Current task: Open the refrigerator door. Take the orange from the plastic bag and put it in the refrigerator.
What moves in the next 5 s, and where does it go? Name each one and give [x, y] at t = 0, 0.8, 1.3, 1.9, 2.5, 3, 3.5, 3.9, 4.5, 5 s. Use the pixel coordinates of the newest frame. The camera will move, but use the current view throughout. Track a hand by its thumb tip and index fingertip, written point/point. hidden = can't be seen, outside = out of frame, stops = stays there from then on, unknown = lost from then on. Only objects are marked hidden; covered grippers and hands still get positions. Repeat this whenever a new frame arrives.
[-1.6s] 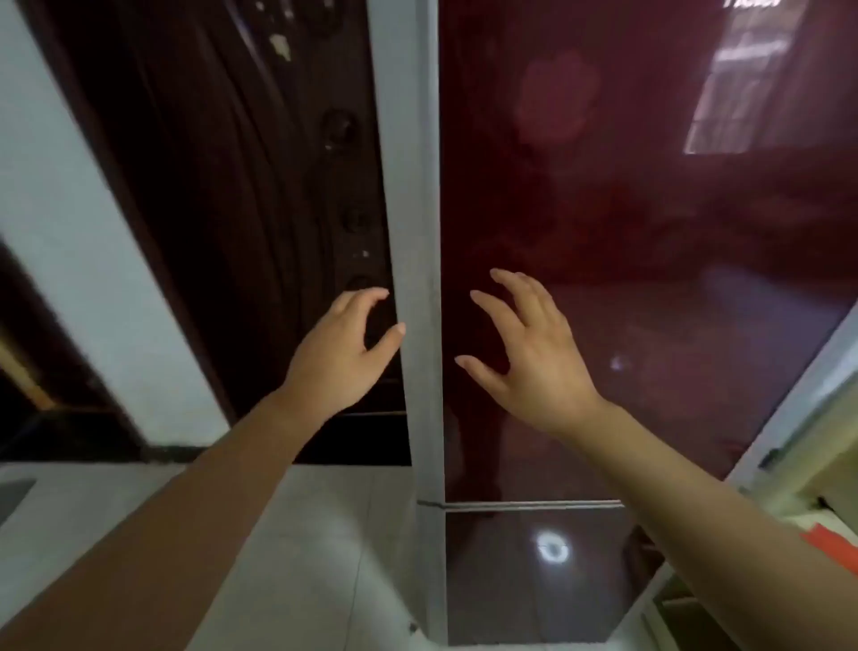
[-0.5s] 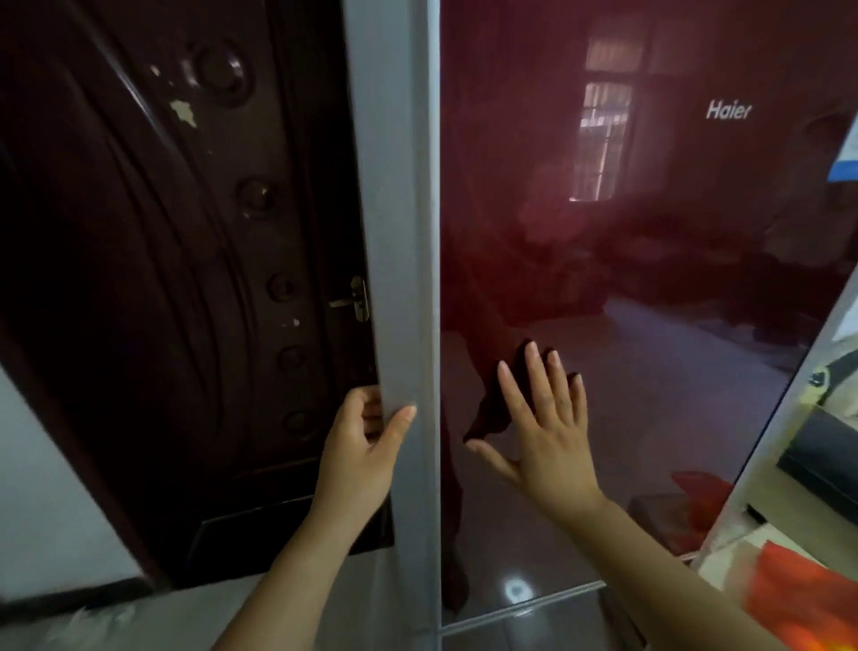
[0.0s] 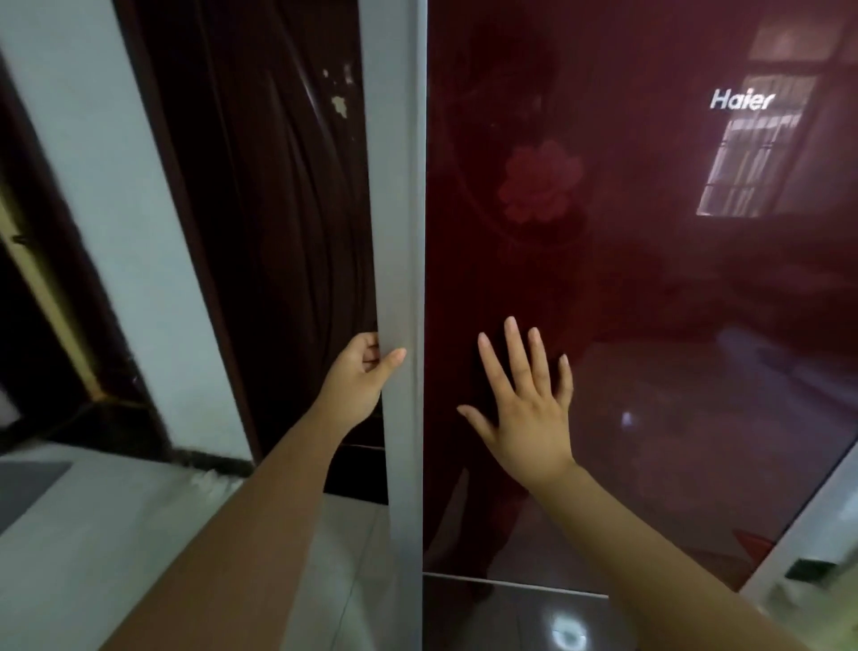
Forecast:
dark red refrigerator door: [603, 289] hidden hidden hidden hidden hidden outside stops
left hand: [403, 350]/[395, 339] outside unknown
right hand: [465, 402]/[490, 332] outside unknown

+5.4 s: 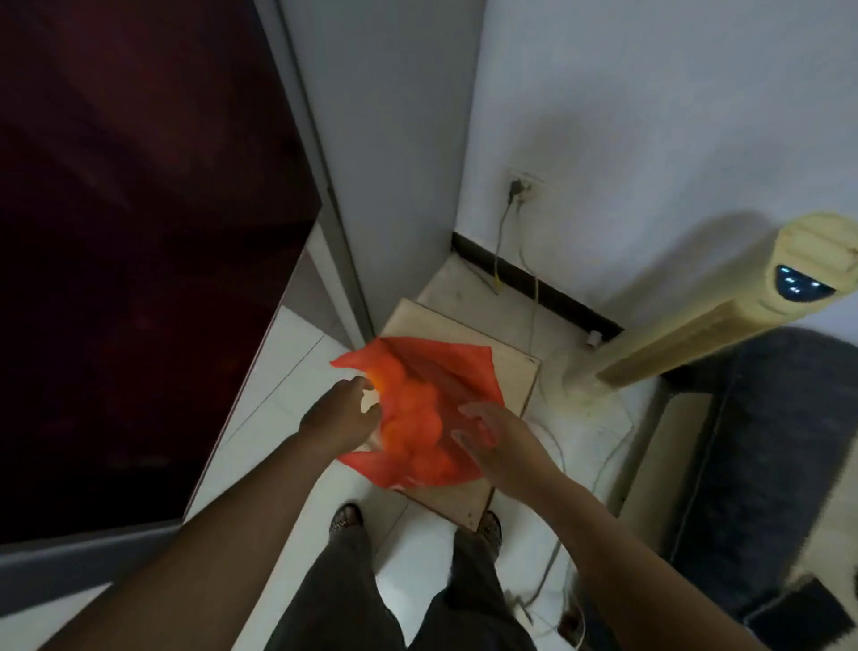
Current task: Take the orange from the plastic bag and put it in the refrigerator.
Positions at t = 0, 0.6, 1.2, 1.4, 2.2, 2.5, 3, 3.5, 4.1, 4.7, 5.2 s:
red plastic bag: [426, 409] [445, 416] [454, 428] [454, 424] [438, 397] [434, 396] [431, 404] [432, 422] [426, 435] [431, 449] [431, 449]
orange: hidden [422, 435] [422, 435] [422, 435] [408, 413] [413, 399] hidden hidden hidden hidden hidden
orange: hidden [393, 435] [393, 435] [393, 435] [395, 362] [395, 353] [401, 349] stops
left hand: [381, 401]/[371, 382] [331, 441]/[324, 435] [347, 458]/[346, 433] [348, 444]/[350, 418] [372, 343]/[386, 318] [375, 336]/[384, 314] [389, 355]/[406, 333] [417, 351]/[422, 331] [424, 285]/[426, 273] [462, 276]/[457, 270] [442, 269]/[434, 263]
right hand: [455, 426]/[456, 408] [368, 384]/[367, 365] [356, 359]/[358, 353] [375, 357]/[374, 354] [508, 341]/[507, 333] [491, 338]/[493, 332] [484, 347]/[487, 344] [489, 348]/[492, 335] [476, 302]/[480, 291] [486, 288]/[490, 281] [457, 305]/[462, 296]

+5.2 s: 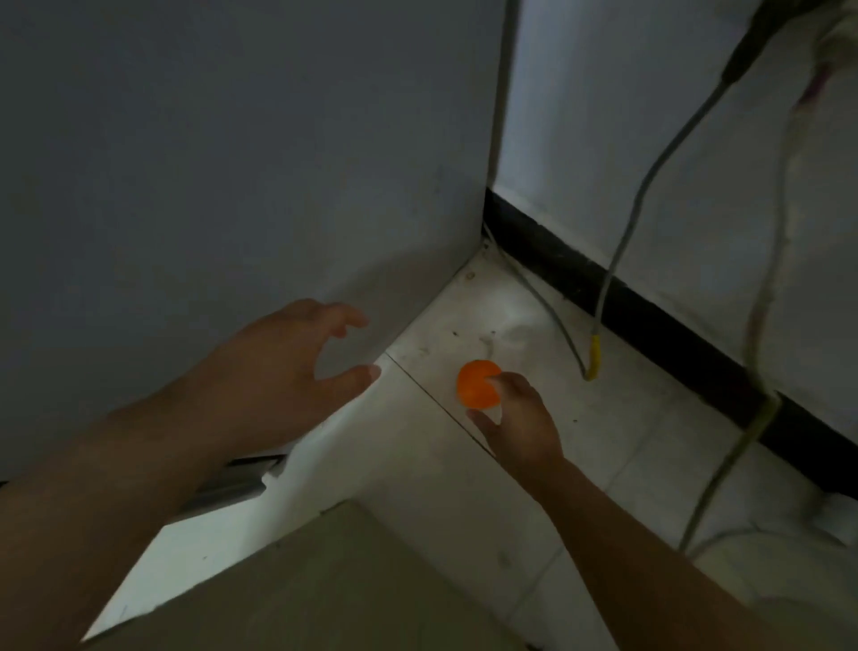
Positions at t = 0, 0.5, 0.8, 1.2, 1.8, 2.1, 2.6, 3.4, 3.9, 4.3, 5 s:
orange: [479, 384] [461, 395] [486, 421] [553, 544] hidden hidden hidden outside outside outside hidden
left hand: [386, 360]/[377, 313] [405, 377]/[394, 317] [393, 382]/[385, 333] unknown
right hand: [469, 406]/[488, 374] [447, 408]/[463, 370] [465, 454]/[491, 390] unknown

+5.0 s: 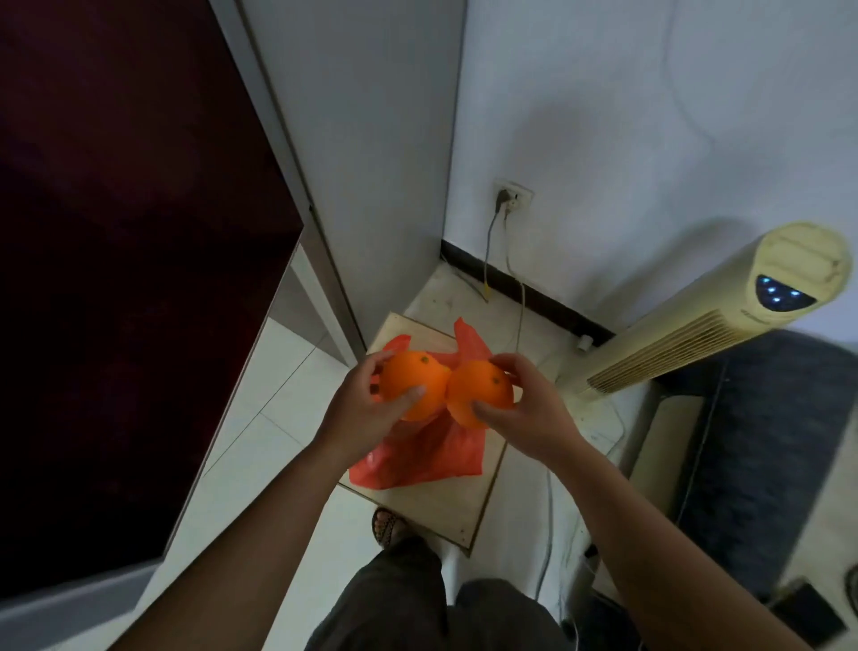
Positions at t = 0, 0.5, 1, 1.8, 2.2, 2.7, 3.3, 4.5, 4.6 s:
orange: [413, 385] [474, 571] outside outside outside outside outside outside outside
orange: [479, 393] [577, 584] outside outside outside outside outside outside outside
left hand: [425, 386]/[397, 348] [497, 576]/[444, 502] outside outside outside outside outside outside outside
right hand: [466, 403]/[487, 354] [538, 581]/[553, 486] outside outside outside outside outside outside outside

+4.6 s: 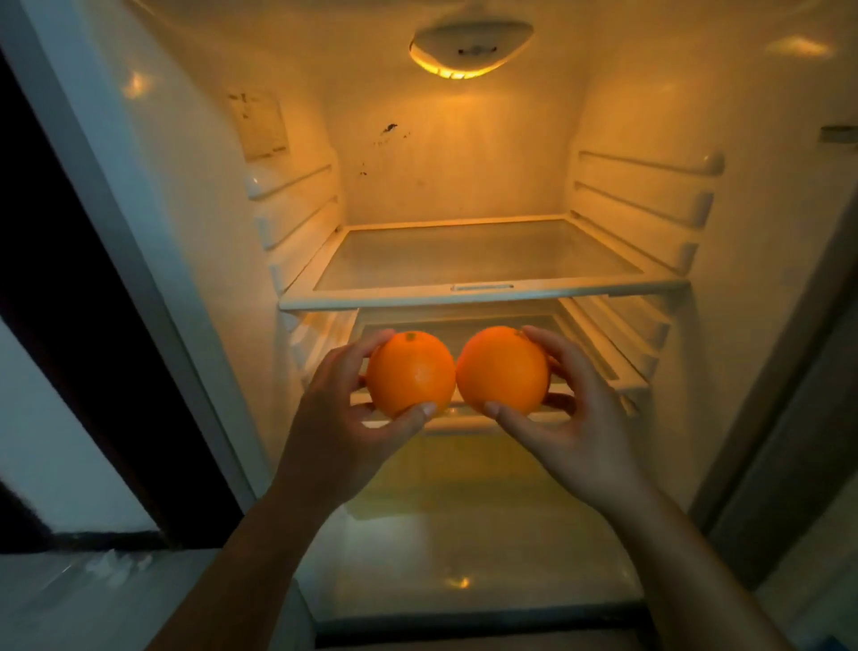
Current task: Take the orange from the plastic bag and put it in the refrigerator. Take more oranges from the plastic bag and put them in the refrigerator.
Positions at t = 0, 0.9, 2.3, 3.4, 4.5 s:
orange: [410, 376] [370, 219] [364, 228] [314, 220] hidden
orange: [503, 372] [441, 205] [426, 214] [381, 213] hidden
left hand: [438, 416]/[398, 333] [395, 231]/[348, 188] [385, 244]/[344, 195] [357, 349]/[348, 299] unknown
right hand: [487, 413]/[524, 328] [428, 233]/[445, 176] [420, 237]/[429, 182] [414, 363]/[442, 308] unknown

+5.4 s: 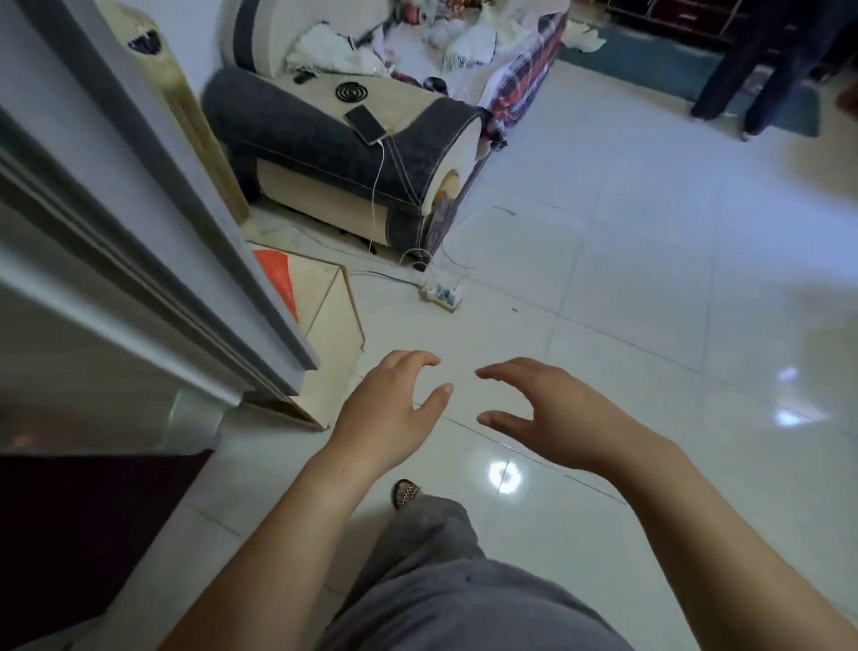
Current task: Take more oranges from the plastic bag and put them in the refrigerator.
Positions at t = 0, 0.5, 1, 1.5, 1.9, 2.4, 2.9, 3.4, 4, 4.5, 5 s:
red plastic bag: [273, 278] [273, 278] [273, 278] [273, 278] [273, 278] [232, 287] [252, 304] [250, 300] [249, 298] [246, 294] [242, 287]
left hand: [453, 379]/[444, 352] [444, 236]/[433, 226] [334, 170]/[314, 173] [238, 175]/[227, 183] [165, 211]/[159, 222] [136, 269]/[126, 282] [168, 310]/[164, 322] [200, 324]/[193, 346] [213, 329]/[194, 349] [223, 325]/[200, 344] [229, 323]/[204, 347]
right hand: [474, 410]/[469, 362] [475, 234]/[469, 210] [360, 153]/[332, 141] [264, 146]/[228, 136] [195, 160]/[169, 160] [137, 224]/[120, 234] [154, 284]/[135, 295] [154, 276]/[135, 282] [206, 316]/[192, 330] [189, 296]/[167, 307] [186, 307]/[166, 320]

